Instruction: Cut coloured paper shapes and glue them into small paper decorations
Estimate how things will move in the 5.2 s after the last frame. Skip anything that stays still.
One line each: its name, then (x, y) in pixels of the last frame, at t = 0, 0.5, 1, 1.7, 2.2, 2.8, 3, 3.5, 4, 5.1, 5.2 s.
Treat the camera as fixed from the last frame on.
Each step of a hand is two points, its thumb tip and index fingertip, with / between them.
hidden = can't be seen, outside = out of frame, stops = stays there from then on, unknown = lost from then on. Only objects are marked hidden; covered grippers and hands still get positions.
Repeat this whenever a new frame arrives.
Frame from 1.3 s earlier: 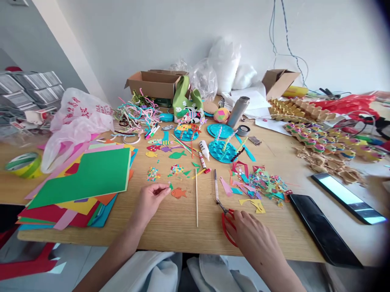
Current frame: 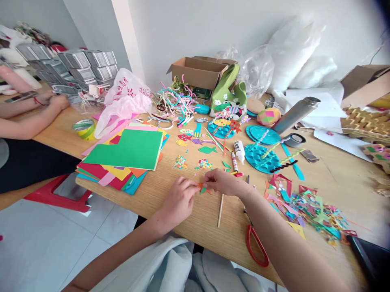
left hand: (192, 192)/(202, 190) (195, 201)/(204, 192) stops
right hand: (205, 185)/(206, 189) (203, 183)/(204, 186) (212, 181)/(204, 184) (212, 189)/(204, 192) (214, 190)/(205, 192) (213, 189)/(204, 192) stops

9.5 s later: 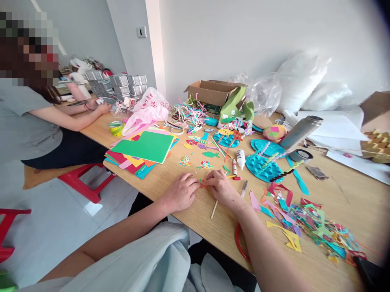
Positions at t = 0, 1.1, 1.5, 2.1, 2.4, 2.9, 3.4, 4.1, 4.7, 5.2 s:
small green paper piece: (200, 181) (201, 181) (201, 181) (200, 182) (201, 182) (200, 181) (200, 181) (198, 181) (197, 183) (191, 182)
white glue bottle: (241, 159) (241, 159) (241, 159) (241, 159) (241, 159) (240, 156) (224, 155) (220, 165) (217, 170) (213, 170)
left hand: (192, 192)/(202, 187) (195, 194)/(202, 186) (193, 193)/(202, 186) (192, 192)/(201, 187) (193, 191)/(201, 187) (196, 191)/(201, 187) (198, 190)/(202, 187) (195, 185)/(195, 186) (200, 192)/(200, 187) (196, 186)/(194, 188)
right hand: (211, 183)/(200, 188) (210, 184)/(200, 185) (211, 184)/(198, 184) (240, 164)/(238, 160) (247, 163)/(245, 164) (239, 159)/(243, 160) (226, 159)/(226, 160) (211, 172)/(215, 164) (208, 173)/(210, 169) (206, 174)/(208, 173)

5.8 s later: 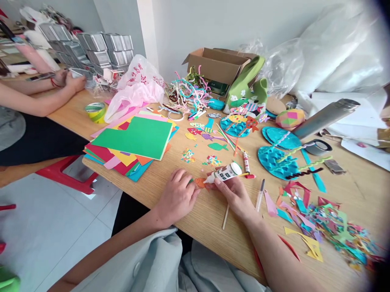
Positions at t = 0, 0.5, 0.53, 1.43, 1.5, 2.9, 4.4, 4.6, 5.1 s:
white glue bottle: (225, 173) (221, 174) (221, 174) (217, 173) stops
left hand: (200, 191)/(198, 187) (204, 200)/(205, 187) stops
right hand: (216, 179)/(215, 173) (211, 181)/(213, 173) (210, 181)/(213, 173) (207, 181)/(209, 175) (208, 180)/(209, 175) (207, 179)/(208, 174) (208, 182)/(210, 179) stops

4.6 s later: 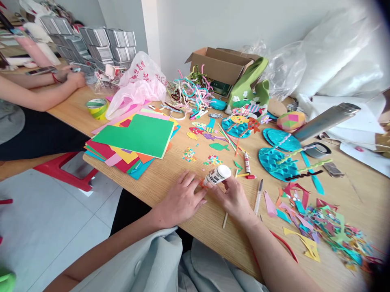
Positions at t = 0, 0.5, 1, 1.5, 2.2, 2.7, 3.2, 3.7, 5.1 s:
white glue bottle: (218, 175) (219, 174) (220, 174) (222, 174) (221, 174) (232, 171) (252, 171) (267, 178) (255, 175)
left hand: (205, 201)/(207, 189) (205, 201)/(206, 190) (205, 201)/(207, 190) (205, 201)/(206, 190) (205, 201)/(207, 190) (206, 201)/(207, 191) (205, 201)/(207, 192) (203, 196)/(207, 192) (188, 182)/(187, 185)
right hand: (208, 183)/(209, 179) (209, 181)/(211, 178) (210, 181)/(212, 178) (212, 180)/(214, 177) (211, 181)/(213, 178) (221, 177)/(222, 172) (234, 172)/(242, 163) (266, 181)/(261, 171) (220, 178)/(212, 175)

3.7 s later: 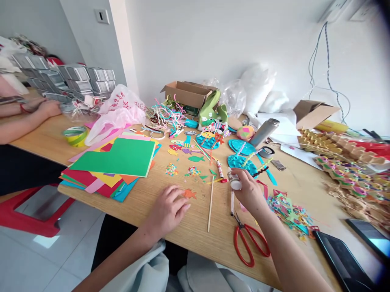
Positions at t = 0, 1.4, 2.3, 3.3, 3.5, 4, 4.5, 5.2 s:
small green paper piece: hidden (178, 191) (178, 192) (175, 193) (172, 210) (167, 235) (167, 234) (177, 205)
white glue bottle: (235, 179) (227, 179) stops
left hand: (187, 204)/(190, 201) (173, 195)/(173, 198) (173, 194)/(172, 195) (163, 204)/(166, 204) (155, 215)/(159, 211) (148, 232)/(153, 225) (165, 227)/(165, 241) (176, 201)/(177, 205)
right hand: (235, 182)/(229, 174) (199, 185)/(192, 184) (181, 187)/(178, 188) (184, 200)/(178, 202) (177, 223)/(173, 221) (169, 245)/(165, 245) (175, 250)/(164, 241) (201, 206)/(192, 199)

